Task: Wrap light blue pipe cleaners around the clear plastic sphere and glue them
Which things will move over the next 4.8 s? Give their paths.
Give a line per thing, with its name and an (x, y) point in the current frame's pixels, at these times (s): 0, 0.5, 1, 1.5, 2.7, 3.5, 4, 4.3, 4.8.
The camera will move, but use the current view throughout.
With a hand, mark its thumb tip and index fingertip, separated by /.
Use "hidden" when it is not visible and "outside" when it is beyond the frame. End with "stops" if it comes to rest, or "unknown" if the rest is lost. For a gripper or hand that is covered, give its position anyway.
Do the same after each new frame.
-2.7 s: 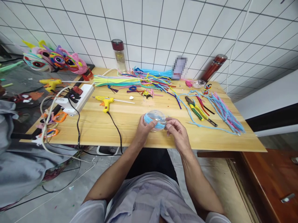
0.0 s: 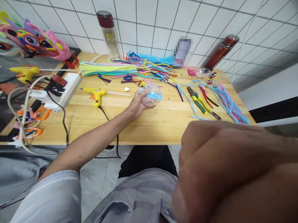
clear plastic sphere wrapped with light blue pipe cleaners: (151, 95) (149, 93) (149, 93) (149, 94) (149, 93) (150, 93) (148, 93) (148, 93) (126, 72)
left hand: (150, 89)/(149, 89) (145, 86)/(148, 88) (142, 86)/(149, 85) (144, 88)/(151, 87) (147, 90)/(143, 87) (144, 88)/(151, 86) (145, 89)/(146, 83) (145, 89)/(145, 86) (117, 68)/(120, 62)

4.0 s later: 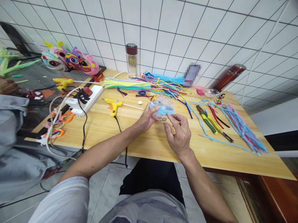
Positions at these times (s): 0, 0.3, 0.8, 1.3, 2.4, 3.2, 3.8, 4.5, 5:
clear plastic sphere wrapped with light blue pipe cleaners: (162, 109) (161, 109) (147, 91) (93, 105) (123, 83) (155, 102) (155, 105) (146, 96) (146, 96)
yellow hot glue gun: (115, 105) (115, 105) (115, 105) hidden (144, 111) (173, 113) (173, 113) (166, 113) (168, 114)
left hand: (161, 106)/(160, 100) (161, 106)/(159, 102) (142, 89)/(142, 82) (85, 110)/(84, 97) (131, 96)/(106, 74) (156, 105)/(146, 96) (160, 110)/(149, 98) (149, 100)/(138, 92) (149, 99)/(139, 91)
right hand: (166, 123)/(166, 113) (165, 123)/(165, 113) (157, 124)/(155, 119) (121, 110)/(126, 110) (146, 116)/(150, 114) (163, 106)/(166, 106) (161, 109)/(166, 109) (167, 114)/(172, 120) (169, 118)/(171, 122)

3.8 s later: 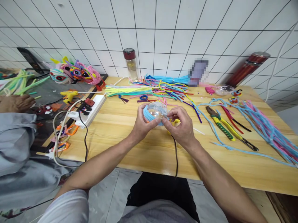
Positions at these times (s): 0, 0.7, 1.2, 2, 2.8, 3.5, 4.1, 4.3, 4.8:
clear plastic sphere wrapped with light blue pipe cleaners: (156, 113) (145, 104) (145, 104) (146, 105) (149, 107) stops
yellow hot glue gun: (175, 123) (170, 120) (173, 119) (183, 110) (178, 116) stops
left hand: (160, 119)/(149, 106) (148, 109)/(138, 99) (147, 108)/(138, 98) (147, 107)/(139, 100) (149, 109)/(142, 102) stops
right hand: (162, 118)/(167, 118) (171, 120)/(177, 127) (174, 124)/(176, 128) (176, 119)/(174, 115) (173, 123)/(169, 125) stops

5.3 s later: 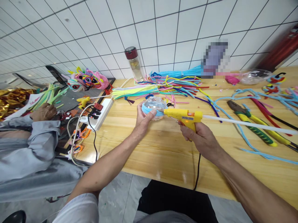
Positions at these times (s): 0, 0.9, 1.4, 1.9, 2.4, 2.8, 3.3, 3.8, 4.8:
clear plastic sphere wrapped with light blue pipe cleaners: (154, 108) (154, 108) (154, 107) (154, 107) (151, 107) (146, 104) (128, 97) (146, 108) (179, 129)
yellow hot glue gun: (186, 117) (186, 117) (187, 117) (188, 117) (190, 115) (184, 119) (167, 122) (143, 118) (143, 118)
left hand: (154, 111)/(147, 102) (154, 111)/(147, 102) (154, 110)/(147, 102) (153, 110)/(146, 102) (151, 108)/(144, 102) (145, 105)/(137, 100) (130, 102)/(120, 91) unknown
right hand: (180, 125)/(177, 126) (180, 125)/(178, 127) (180, 125)/(178, 126) (181, 125)/(179, 125) (182, 123)/(179, 125) (182, 122)/(185, 135) (164, 124)/(174, 129) (151, 126)/(157, 131) (291, 144)/(282, 140)

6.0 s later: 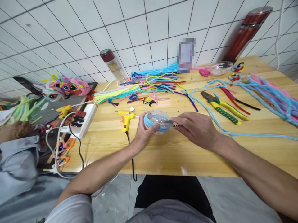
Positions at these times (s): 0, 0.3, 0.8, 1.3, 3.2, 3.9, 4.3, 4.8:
small black thread snips: (170, 123) (169, 121) (178, 110) (178, 120) stops
light blue pipe cleaner: hidden hidden hidden hidden hidden hidden (257, 85) outside
right hand: (175, 124)/(171, 121) (175, 123)/(172, 120) (178, 111)/(177, 110) (222, 88)/(216, 89) (252, 103)/(262, 99) (228, 83)/(234, 78) (252, 65)/(254, 67) unknown

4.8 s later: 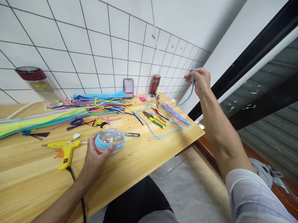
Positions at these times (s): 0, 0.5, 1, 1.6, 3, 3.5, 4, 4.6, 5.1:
clear plastic sphere wrapped with light blue pipe cleaners: (110, 141) (106, 138) (101, 135) (103, 135) (103, 136) (102, 135) (98, 133) (102, 133) (103, 133)
light blue pipe cleaner: (192, 90) (144, 121) (134, 120) (138, 125) (135, 118) (134, 120) (141, 135) (134, 136) (137, 137)
left hand: (114, 142)/(101, 133) (109, 140)/(97, 131) (102, 137)/(90, 130) (105, 138)/(92, 131) (105, 138)/(92, 131) (105, 137)/(92, 131) (103, 135)/(89, 129) (107, 137)/(91, 129) (109, 137)/(94, 129)
right hand: (189, 71)/(191, 73) (137, 115)/(138, 117) (121, 126)/(119, 125) (116, 136)/(116, 138) (121, 128)/(122, 130) (124, 132)/(124, 132) (125, 153)/(121, 158) (132, 156)/(129, 156) (135, 157)/(133, 160)

